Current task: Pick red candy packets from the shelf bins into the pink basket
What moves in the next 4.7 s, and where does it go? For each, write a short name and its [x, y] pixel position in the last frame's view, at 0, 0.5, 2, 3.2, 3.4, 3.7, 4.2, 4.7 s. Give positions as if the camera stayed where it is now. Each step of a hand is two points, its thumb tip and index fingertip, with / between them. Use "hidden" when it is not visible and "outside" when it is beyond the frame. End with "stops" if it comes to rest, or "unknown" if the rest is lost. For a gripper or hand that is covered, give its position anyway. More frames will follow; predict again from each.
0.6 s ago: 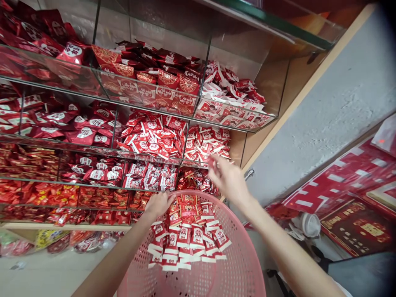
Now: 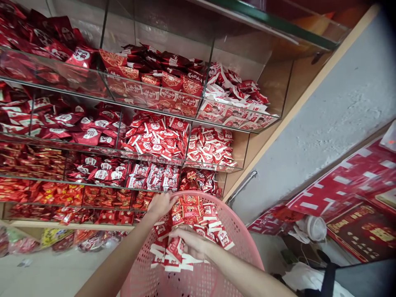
red and white candy packet: [175, 247] hidden [169, 227] hidden hidden hidden hidden hidden
right hand: [168, 236]/[170, 241] [170, 240]/[168, 244] [171, 233]/[167, 226] [154, 238]/[157, 225] [155, 235]/[158, 224] [154, 236]/[158, 223] [206, 148]/[207, 150] [212, 136]/[210, 139]

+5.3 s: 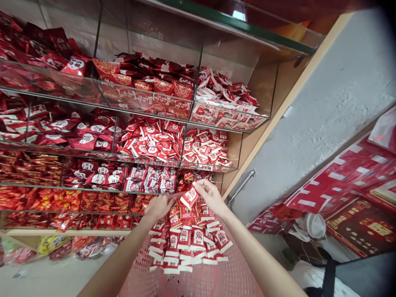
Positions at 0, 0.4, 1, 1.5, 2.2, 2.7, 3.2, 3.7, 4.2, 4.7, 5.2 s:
red and white candy packet: [189, 198] [201, 213] [212, 230] [212, 236] [211, 237] hidden hidden hidden hidden hidden hidden
right hand: [197, 184]/[196, 188] [204, 200]/[205, 205] [209, 225]/[214, 229] [218, 229]/[213, 227] [221, 253]/[208, 232] [214, 243]/[204, 232] [208, 258]/[203, 227] [201, 247]/[202, 232] [211, 158]/[210, 157] [201, 148]/[206, 154] [208, 146]/[216, 147]

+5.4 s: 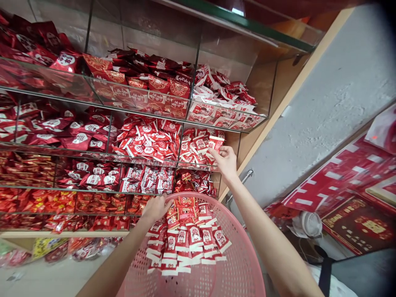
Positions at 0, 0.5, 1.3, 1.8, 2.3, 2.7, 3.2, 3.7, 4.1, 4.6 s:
red and white candy packet: [214, 146] [203, 177] [187, 239] [181, 239] hidden hidden hidden hidden hidden hidden
left hand: [172, 199]/[166, 199] [173, 200]/[166, 199] [173, 200]/[166, 200] [173, 200]/[166, 199] [173, 200]/[166, 199] [173, 200]/[167, 200] [173, 201]/[166, 199] [174, 199]/[168, 201] [170, 193]/[168, 205] [170, 210]/[171, 209]
right hand: [211, 149]/[219, 149] [202, 182]/[204, 179] [175, 245]/[185, 240] [168, 247]/[180, 240] [173, 254]/[168, 241] [169, 257]/[169, 242] [170, 253]/[170, 241] [168, 255]/[172, 237] [169, 218]/[165, 219] [176, 225]/[173, 226]

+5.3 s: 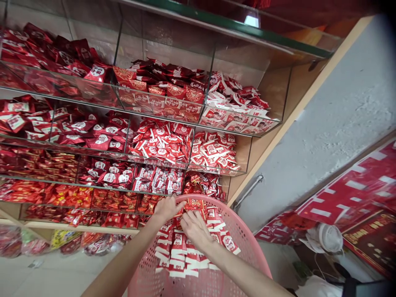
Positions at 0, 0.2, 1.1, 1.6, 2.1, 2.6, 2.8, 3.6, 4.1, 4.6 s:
left hand: [185, 202]/[175, 201] [185, 201]/[174, 200] [176, 200]/[179, 205] [178, 201]/[179, 202] [175, 207]/[179, 203] [180, 204]/[181, 202] [180, 206]/[181, 203] [180, 206]/[180, 203] [179, 211]/[181, 204] unknown
right hand: [185, 225]/[183, 226] [180, 223]/[181, 224] [177, 219]/[178, 208] [178, 219]/[181, 207] [177, 219]/[182, 209] [179, 219]/[186, 206] [180, 221]/[187, 210] [179, 221]/[180, 214] stops

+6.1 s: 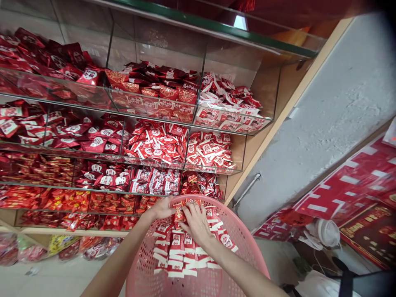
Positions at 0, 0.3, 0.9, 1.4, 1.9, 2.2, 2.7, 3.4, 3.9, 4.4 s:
red and white candy packet: hidden hidden hidden hidden hidden hidden [209, 149] [212, 193] [228, 237] [221, 233]
right hand: [180, 223]/[182, 208] [181, 220]/[183, 205] [174, 249]/[174, 223] [171, 254]/[172, 227] [212, 174]/[212, 166] [211, 150]/[214, 145] [206, 150]/[209, 141] [211, 194]/[219, 177] [219, 240]/[223, 229] [216, 230]/[221, 227]

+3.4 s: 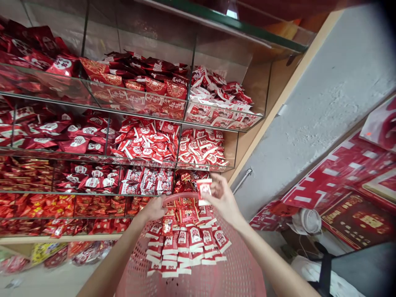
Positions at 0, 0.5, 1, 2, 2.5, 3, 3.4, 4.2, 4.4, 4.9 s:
red and white candy packet: [205, 191] [222, 234] [215, 231] hidden hidden hidden hidden hidden hidden hidden
left hand: [165, 208]/[167, 204] [167, 208]/[168, 203] [168, 209]/[169, 203] [167, 205]/[169, 204] [168, 206]/[170, 203] [168, 206]/[170, 203] [168, 206]/[168, 204] [169, 201]/[170, 201] stops
right hand: [204, 193]/[212, 176] [213, 237]/[217, 227] [210, 228]/[215, 224] [165, 232]/[164, 222] [164, 234]/[167, 224] [166, 234]/[168, 225] [169, 234]/[169, 232] [198, 196]/[196, 196] [201, 197]/[199, 197] [185, 217]/[185, 213]

